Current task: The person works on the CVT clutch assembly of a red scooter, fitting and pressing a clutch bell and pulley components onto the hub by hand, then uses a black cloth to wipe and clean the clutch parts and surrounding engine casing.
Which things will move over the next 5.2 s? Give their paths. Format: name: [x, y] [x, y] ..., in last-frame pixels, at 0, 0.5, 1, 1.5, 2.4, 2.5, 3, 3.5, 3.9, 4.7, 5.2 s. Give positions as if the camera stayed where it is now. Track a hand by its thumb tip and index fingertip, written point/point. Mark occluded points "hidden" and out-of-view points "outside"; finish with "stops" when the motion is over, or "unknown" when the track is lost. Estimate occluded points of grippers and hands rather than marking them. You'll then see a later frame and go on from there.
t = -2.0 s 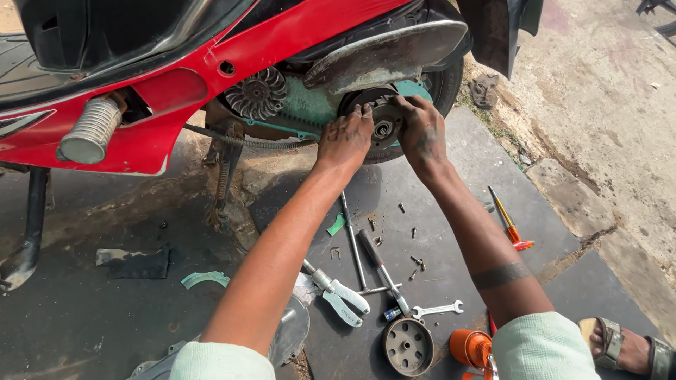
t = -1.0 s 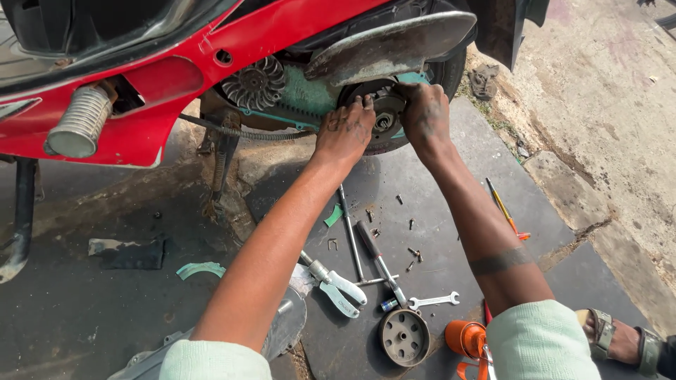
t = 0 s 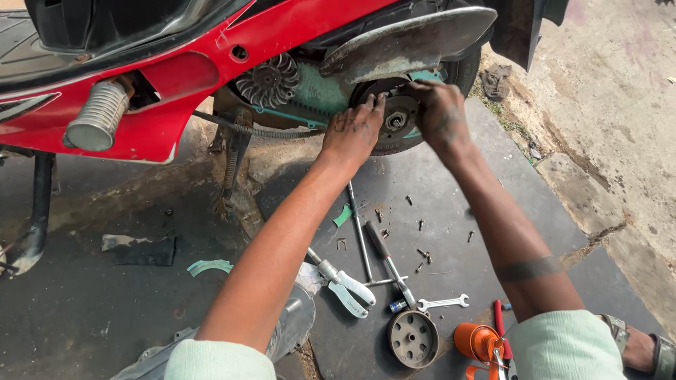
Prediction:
small black abrasive cloth: [408, 88] [398, 80] [419, 96] [414, 85] [409, 84] [408, 77] [411, 87] [409, 86] [414, 87] [421, 91] [423, 133]
left hand: [371, 120]/[379, 93] [372, 119]/[376, 104] [366, 119]/[379, 89] [364, 119]/[380, 90] [364, 120]/[377, 93] [366, 122]/[377, 96] [363, 121]/[378, 96] [363, 119]/[374, 90] [362, 121]/[377, 92] [364, 119]/[378, 90] [415, 136]/[421, 97]
right hand: [415, 93]/[402, 82] [413, 98]/[402, 76] [423, 101]/[414, 92] [423, 94]/[411, 78] [412, 85]/[400, 74] [409, 87]/[399, 78] [416, 98]/[406, 80] [412, 103]/[408, 79] [416, 103]/[412, 78] [429, 108]/[422, 87] [434, 126]/[427, 111]

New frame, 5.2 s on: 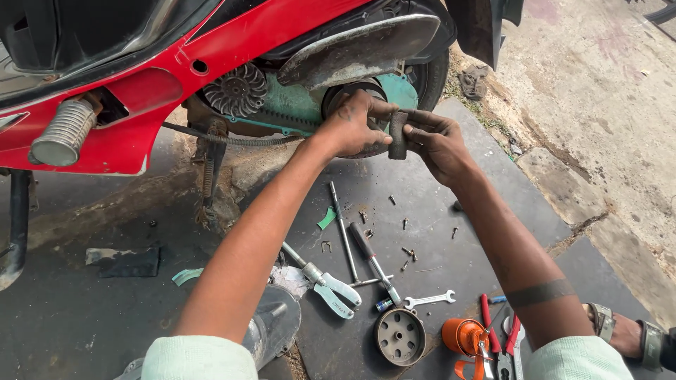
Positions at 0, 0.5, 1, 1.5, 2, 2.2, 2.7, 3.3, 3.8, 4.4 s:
small black abrasive cloth: [398, 135] [412, 115] [452, 101] [396, 86] [370, 94] [374, 93] [366, 101] [379, 94] [388, 164] [374, 143]
left hand: [390, 138]/[392, 100] [396, 117]/[395, 118] [344, 108]/[334, 105] [355, 113]/[345, 103] [343, 110]/[348, 100] [338, 111]/[350, 99] [342, 122]/[352, 98] [330, 116]/[352, 102] [376, 110]/[383, 100] [345, 131]/[393, 112]
right hand: [407, 127]/[401, 114] [419, 124]/[420, 106] [435, 99]/[438, 87] [402, 87]/[400, 82] [380, 102]/[364, 89] [380, 99]/[366, 96] [384, 99]/[371, 92] [392, 100]/[381, 93] [393, 164]/[383, 160] [350, 142]/[394, 124]

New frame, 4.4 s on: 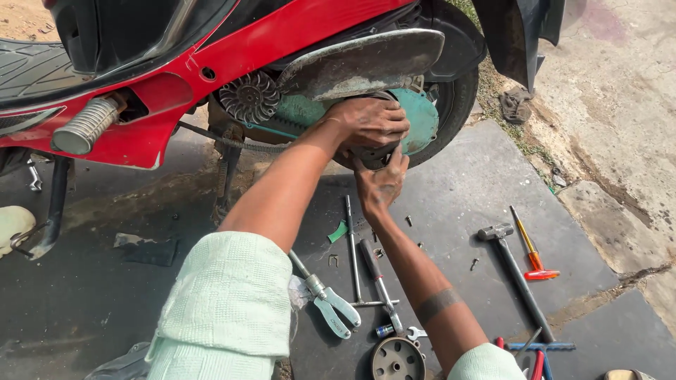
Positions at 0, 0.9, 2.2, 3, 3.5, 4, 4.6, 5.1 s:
round metal clutch assembly: [375, 137] [375, 135] [381, 123] [380, 126] [376, 126] [367, 131] [375, 137] [374, 132]
small black abrasive cloth: [377, 159] [395, 149] [402, 144] [391, 148] [392, 147] [404, 143] [419, 137] [389, 113]
left hand: [351, 145]/[401, 129] [362, 149]/[398, 115] [375, 141]/[372, 100] [360, 133]/[376, 102] [369, 149]/[374, 111] [365, 141]/[345, 126] [368, 167]/[363, 118] [356, 140]/[359, 114]
right hand: [352, 156]/[401, 141] [390, 154]/[407, 120] [382, 136]/[394, 128] [369, 131]/[376, 141] [367, 136]/[383, 139] [363, 147]/[389, 115] [402, 132]/[411, 116] [392, 116]/[386, 101]

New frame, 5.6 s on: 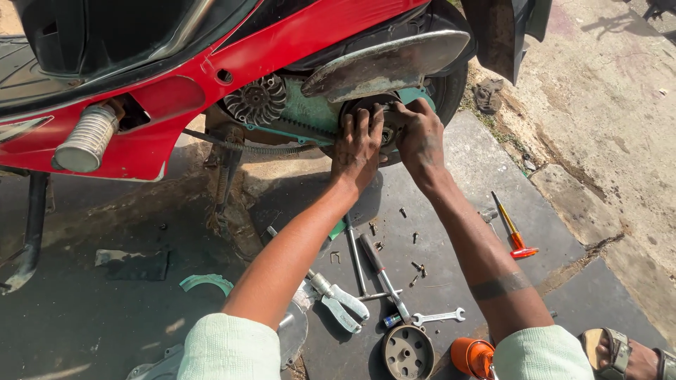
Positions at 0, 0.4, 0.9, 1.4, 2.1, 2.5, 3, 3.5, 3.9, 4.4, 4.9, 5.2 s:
small black abrasive cloth: [395, 111] [396, 112] [404, 100] [394, 113] [409, 122] [398, 112] [403, 107] [405, 100] [405, 107] [390, 110] [423, 114] [410, 106]
left hand: [378, 149]/[379, 102] [372, 145]/[378, 101] [378, 153]/[377, 101] [381, 156]/[378, 103] [369, 137]/[377, 99] [374, 143]/[379, 101] [376, 150]/[378, 101] [375, 144]/[379, 99] [372, 142]/[378, 99] [383, 153]/[378, 98] [375, 132]/[382, 101] [380, 131]/[385, 107]
right hand: [405, 119]/[398, 103] [403, 120]/[398, 105] [400, 115]/[389, 100] [401, 127]/[395, 106] [404, 133]/[403, 114] [407, 120]/[402, 97] [407, 120]/[400, 97] [397, 110]/[390, 97] [400, 115]/[395, 102] [397, 113]/[389, 101] [423, 115]/[417, 101] [421, 111]/[413, 97]

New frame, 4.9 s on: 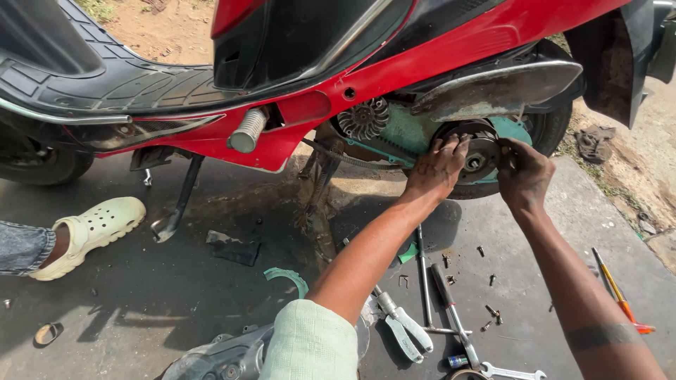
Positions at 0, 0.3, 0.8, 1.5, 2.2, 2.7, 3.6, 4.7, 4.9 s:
round metal clutch assembly: [474, 156] [474, 156] [476, 158] [473, 160] [485, 161] [475, 165] [471, 163] [461, 153] [474, 156]
small black abrasive cloth: [505, 151] [492, 141] [489, 144] [483, 148] [509, 145] [497, 153] [482, 149] [503, 173] [496, 172]
left hand: [452, 163]/[464, 134] [457, 162]/[465, 140] [457, 169]/[468, 143] [450, 167]/[463, 141] [458, 172]/[472, 143] [452, 167]/[464, 140] [445, 169]/[459, 142] [456, 177]/[452, 136] [469, 180]/[465, 137]
right hand: [504, 152]/[500, 138] [504, 148]/[497, 134] [501, 157]/[491, 140] [496, 149]/[489, 141] [503, 150]/[501, 134] [502, 163]/[497, 145] [496, 154]/[487, 139] [517, 171]/[509, 156] [512, 170]/[505, 157]

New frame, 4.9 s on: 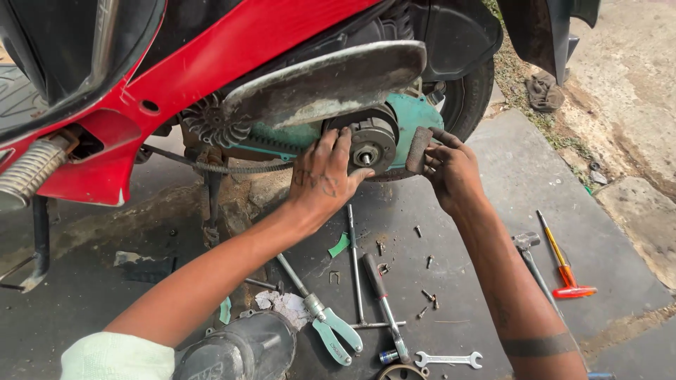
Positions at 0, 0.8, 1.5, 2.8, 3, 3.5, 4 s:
round metal clutch assembly: [367, 147] [362, 154] stops
small black abrasive cloth: [418, 150] [389, 135] [375, 138] [366, 137] [369, 136] [379, 135] [380, 132]
left hand: [370, 175]/[347, 127] [339, 174]/[343, 134] [341, 178]/[341, 137] [351, 173]/[341, 134] [349, 170]/[340, 130] [347, 169]/[341, 131] [340, 171]/[341, 131]
right hand: [434, 146]/[428, 129] [386, 153]/[373, 122] [382, 157]/[375, 126] [372, 144]/[359, 122] [371, 138]/[353, 121] [383, 149]/[372, 120] [385, 151]/[373, 121]

